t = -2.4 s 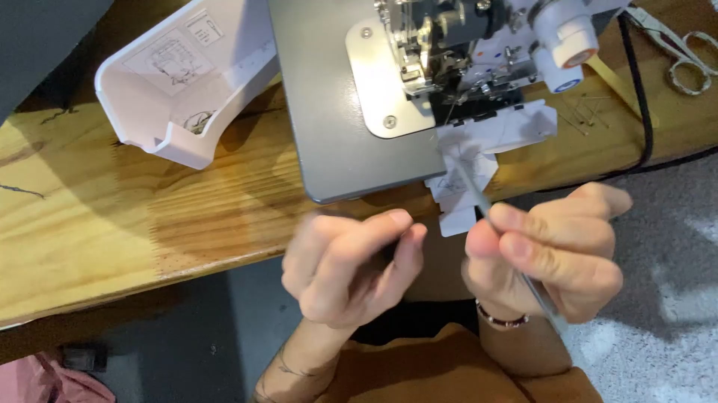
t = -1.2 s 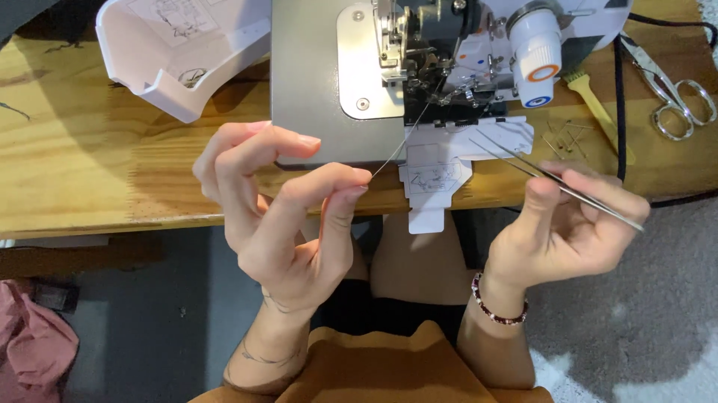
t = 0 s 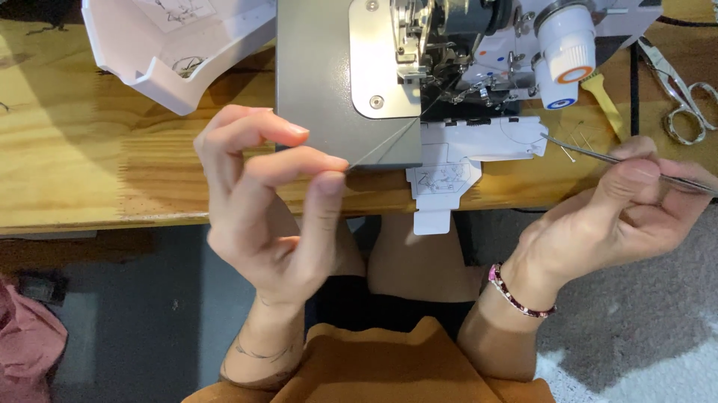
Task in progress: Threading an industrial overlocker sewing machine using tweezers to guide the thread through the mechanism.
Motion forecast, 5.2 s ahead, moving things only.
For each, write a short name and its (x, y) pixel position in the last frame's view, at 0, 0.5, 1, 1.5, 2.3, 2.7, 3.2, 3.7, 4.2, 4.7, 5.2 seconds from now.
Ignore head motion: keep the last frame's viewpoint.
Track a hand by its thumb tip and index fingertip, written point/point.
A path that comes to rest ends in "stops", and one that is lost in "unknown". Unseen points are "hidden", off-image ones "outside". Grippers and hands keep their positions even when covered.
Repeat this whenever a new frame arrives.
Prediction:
curved metal tweezers: (630, 166) (639, 169) (642, 166) (567, 176) (588, 165) (593, 162) (583, 158) (571, 155) (576, 167) stops
thin pale thread: (390, 137) (364, 136) (348, 128) (337, 128) (335, 128) (331, 127) (321, 120) (311, 119) (312, 123) (316, 124) (320, 122)
left hand: (328, 168)/(335, 168) (285, 156)/(294, 158) (243, 138)/(256, 143) (225, 140)/(239, 142) (219, 136)/(232, 140) (213, 135)/(222, 138) (192, 122)/(203, 126) (172, 115)/(181, 110) (103, 117)/(108, 109) (117, 108)/(131, 112) (177, 128)/(180, 129)
right hand: (637, 164)/(645, 175) (659, 169)/(650, 176) (653, 164)/(648, 171) (559, 175)/(583, 185) (587, 156)/(599, 172) (588, 150)/(602, 165) (576, 147)/(592, 170) (570, 153)/(588, 168) (569, 164)/(587, 178) (577, 166)/(595, 176) (578, 160)/(596, 173)

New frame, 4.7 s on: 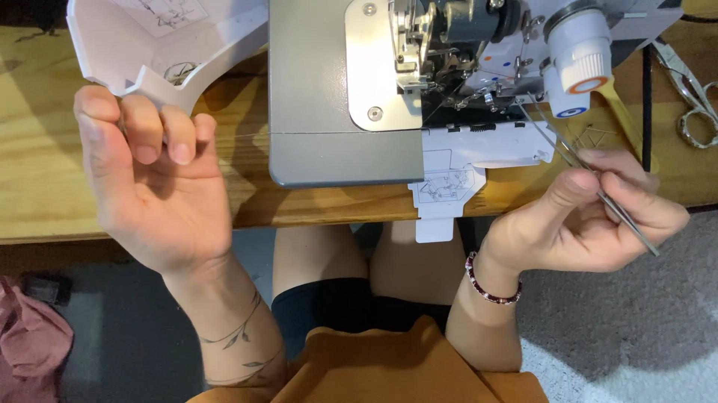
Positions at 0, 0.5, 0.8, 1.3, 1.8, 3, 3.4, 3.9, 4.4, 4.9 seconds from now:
curved metal tweezers: (589, 179) (591, 176) (591, 169) (581, 154) (589, 150) (579, 164) (560, 158) (547, 176) (535, 154) (539, 164)
thin pale thread: (312, 132) (315, 132) (337, 133) (337, 141) (344, 147) (345, 153) (340, 156) (343, 153) (347, 144) (348, 141)
left hand: (99, 122)/(115, 125) (162, 143)/(167, 142) (241, 135)/(242, 126) (269, 124)/(272, 124) (252, 135)/(267, 138) (247, 137)/(259, 142) (243, 135)/(258, 144) (248, 138)/(259, 149) stops
right hand: (588, 179)/(606, 187) (589, 171)/(607, 184) (589, 167)/(603, 177) (582, 142)/(591, 167) (603, 138)/(600, 161) (586, 148)/(571, 193) (574, 140)/(580, 166) (558, 161)/(577, 178) (549, 143)/(556, 174) (561, 154)/(563, 187)

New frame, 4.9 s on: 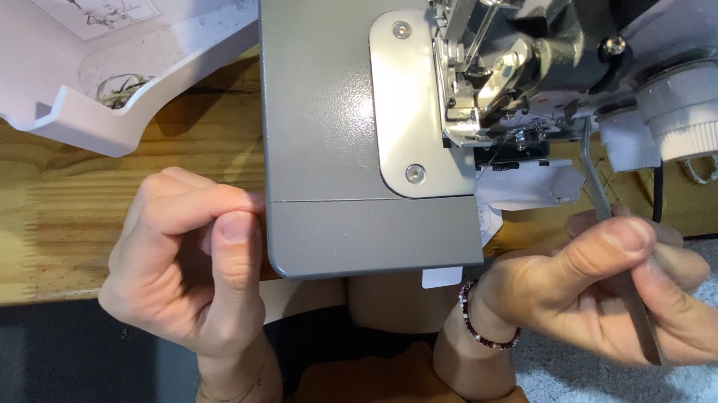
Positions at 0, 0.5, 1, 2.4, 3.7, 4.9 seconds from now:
curved metal tweezers: (616, 241) (583, 236) (564, 262) (548, 218) (535, 233) (620, 258)
left hand: (234, 207)/(247, 205) (234, 207)/(247, 205) (234, 209)/(254, 207) (234, 211)/(257, 208) (234, 211)/(257, 211) (219, 208)/(241, 205)
right hand: (652, 236)/(649, 273) (610, 230)/(627, 250) (544, 254)/(582, 275) (540, 184)/(540, 243) (544, 200)/(528, 261) (600, 279)/(650, 276)

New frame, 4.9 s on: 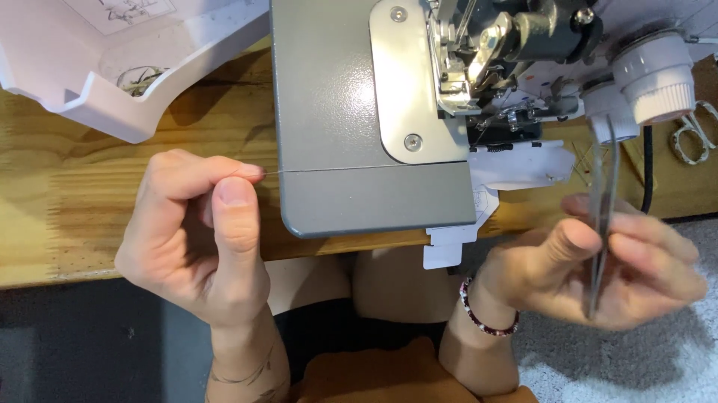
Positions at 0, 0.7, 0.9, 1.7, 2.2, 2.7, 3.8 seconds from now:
curved metal tweezers: (602, 218) (593, 211) (594, 198) (587, 186) (589, 183) (592, 184) (579, 228)
left hand: (232, 178)/(251, 178) (232, 164)/(253, 167) (232, 163)/(253, 168) (233, 170)/(254, 172) (232, 169)/(253, 174) (232, 169)/(253, 174) (234, 153)/(252, 167)
right hand: (584, 237)/(631, 235) (590, 204)/(605, 220) (594, 191)/(605, 207) (581, 180)/(598, 211) (582, 173)/(594, 199) (590, 178)/(602, 205) (578, 224)/(590, 243)

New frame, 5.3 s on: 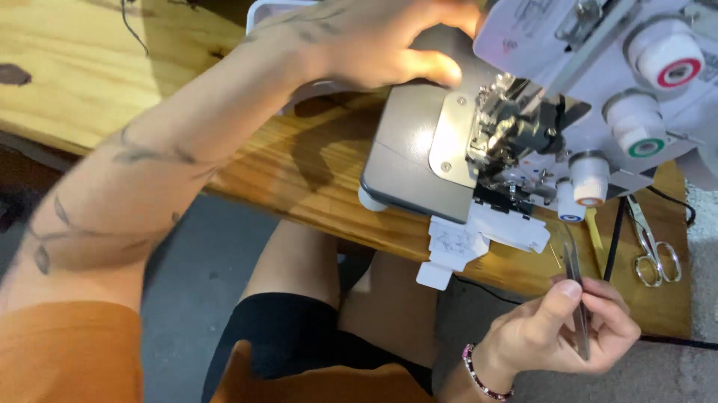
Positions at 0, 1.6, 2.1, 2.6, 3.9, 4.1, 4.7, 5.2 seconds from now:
curved metal tweezers: (576, 289) (573, 287) (579, 295) (581, 304) (566, 329) (562, 336) (626, 394) (635, 391)
thin pale thread: (404, 154) hidden hidden (408, 148) (475, 224) (484, 272) (514, 330) hidden
right hand: (571, 283)/(581, 303) (572, 278)/(579, 298) (581, 287)/(585, 308) (583, 294)/(599, 329) (574, 337)/(589, 341) (576, 342)/(586, 347) outside/(657, 401) (650, 391)/(638, 374)

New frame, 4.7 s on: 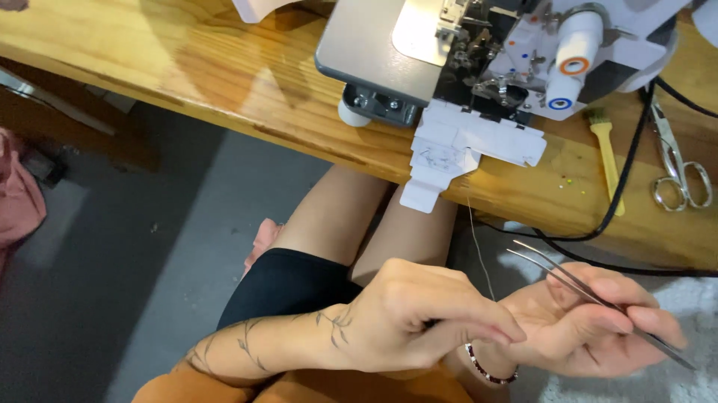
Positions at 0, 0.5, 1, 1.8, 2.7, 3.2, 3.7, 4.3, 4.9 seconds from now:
curved metal tweezers: (604, 305) (612, 299) (501, 239) (497, 230) (489, 231) (544, 256) (526, 244) (499, 223) (499, 227)
left hand: (489, 324)/(513, 331) (429, 175)/(483, 169) (414, 173)/(457, 160) (434, 194)/(461, 183) (446, 179)/(455, 198) (428, 151)/(446, 168) (433, 150)/(453, 161) (436, 167)/(451, 153) (420, 176)/(427, 158)
right hand: (625, 312)/(640, 313) (626, 294)/(621, 283) (462, 206)/(487, 180) (472, 191)/(451, 205) (460, 198)/(444, 218) (613, 299)/(560, 263) (523, 250)/(540, 253) (490, 210)/(522, 239) (487, 217)/(521, 233)

